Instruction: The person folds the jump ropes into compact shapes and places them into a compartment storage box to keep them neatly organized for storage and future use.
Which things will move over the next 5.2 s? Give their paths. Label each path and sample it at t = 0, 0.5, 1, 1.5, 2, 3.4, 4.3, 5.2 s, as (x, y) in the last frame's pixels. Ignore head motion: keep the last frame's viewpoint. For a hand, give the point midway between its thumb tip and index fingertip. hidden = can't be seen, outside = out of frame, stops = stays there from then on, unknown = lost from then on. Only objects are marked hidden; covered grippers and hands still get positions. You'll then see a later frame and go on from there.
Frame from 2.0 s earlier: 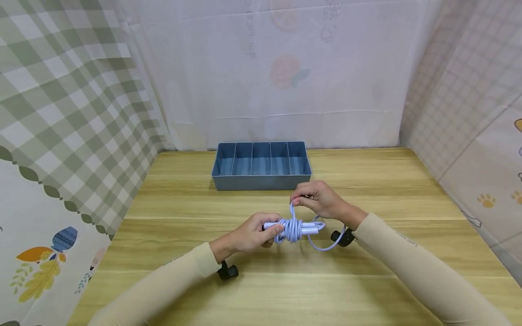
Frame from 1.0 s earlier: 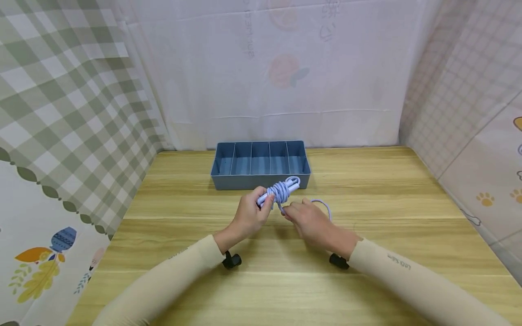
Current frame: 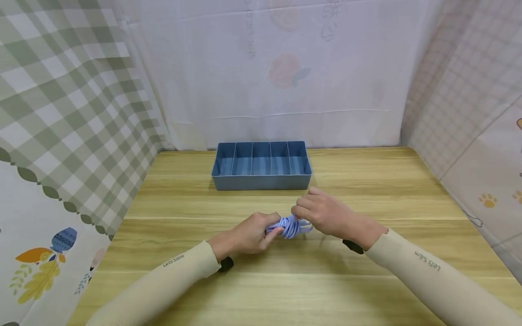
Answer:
lavender jump rope: (290, 227) (296, 233) (283, 195) (278, 194) (279, 205) (282, 206) (277, 202) (280, 205)
left hand: (286, 233) (291, 235) (280, 202) (274, 203) (276, 213) stops
right hand: (302, 213) (303, 207) (292, 209) (291, 216) (295, 215) (301, 206) (298, 206) (302, 202)

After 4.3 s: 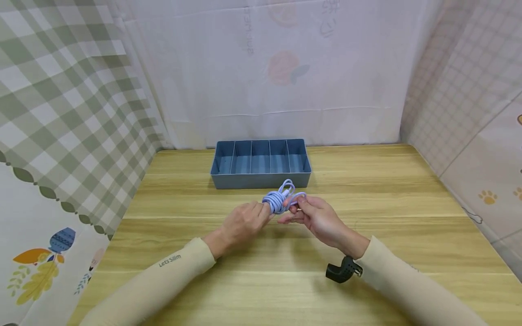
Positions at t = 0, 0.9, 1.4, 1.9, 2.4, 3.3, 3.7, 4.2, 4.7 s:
lavender jump rope: (277, 201) (280, 204) (281, 211) (284, 214) (284, 216) (284, 218) (284, 218) (284, 215) (280, 206)
left hand: (275, 214) (277, 214) (279, 221) (280, 226) (281, 227) (280, 230) (281, 230) (282, 227) (282, 214)

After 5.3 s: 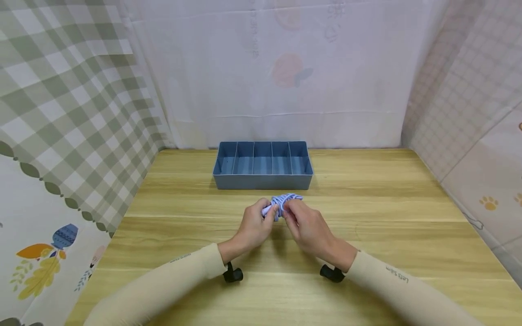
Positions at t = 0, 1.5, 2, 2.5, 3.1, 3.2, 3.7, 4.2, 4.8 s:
lavender jump rope: (281, 203) (279, 199) (280, 200) (279, 198) (278, 198) (278, 197) (273, 192) (267, 182) (261, 173)
left hand: (281, 212) (275, 201) (275, 200) (274, 201) (277, 204) (276, 203) (272, 200) (266, 193) (261, 182)
right hand: (289, 214) (283, 224) (283, 228) (284, 224) (291, 205) (292, 204) (301, 200) (310, 192) (316, 182)

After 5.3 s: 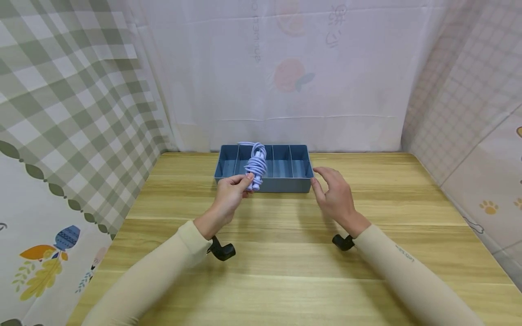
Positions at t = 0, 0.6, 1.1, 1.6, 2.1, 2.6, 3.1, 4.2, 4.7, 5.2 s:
lavender jump rope: (256, 167) (248, 161) (246, 160) (245, 158) (241, 154) (242, 156) (243, 158) (247, 164) (248, 166) hidden
left hand: (258, 177) (250, 170) (249, 169) (248, 167) (246, 162) (247, 161) (249, 164) (248, 173) (249, 175) unknown

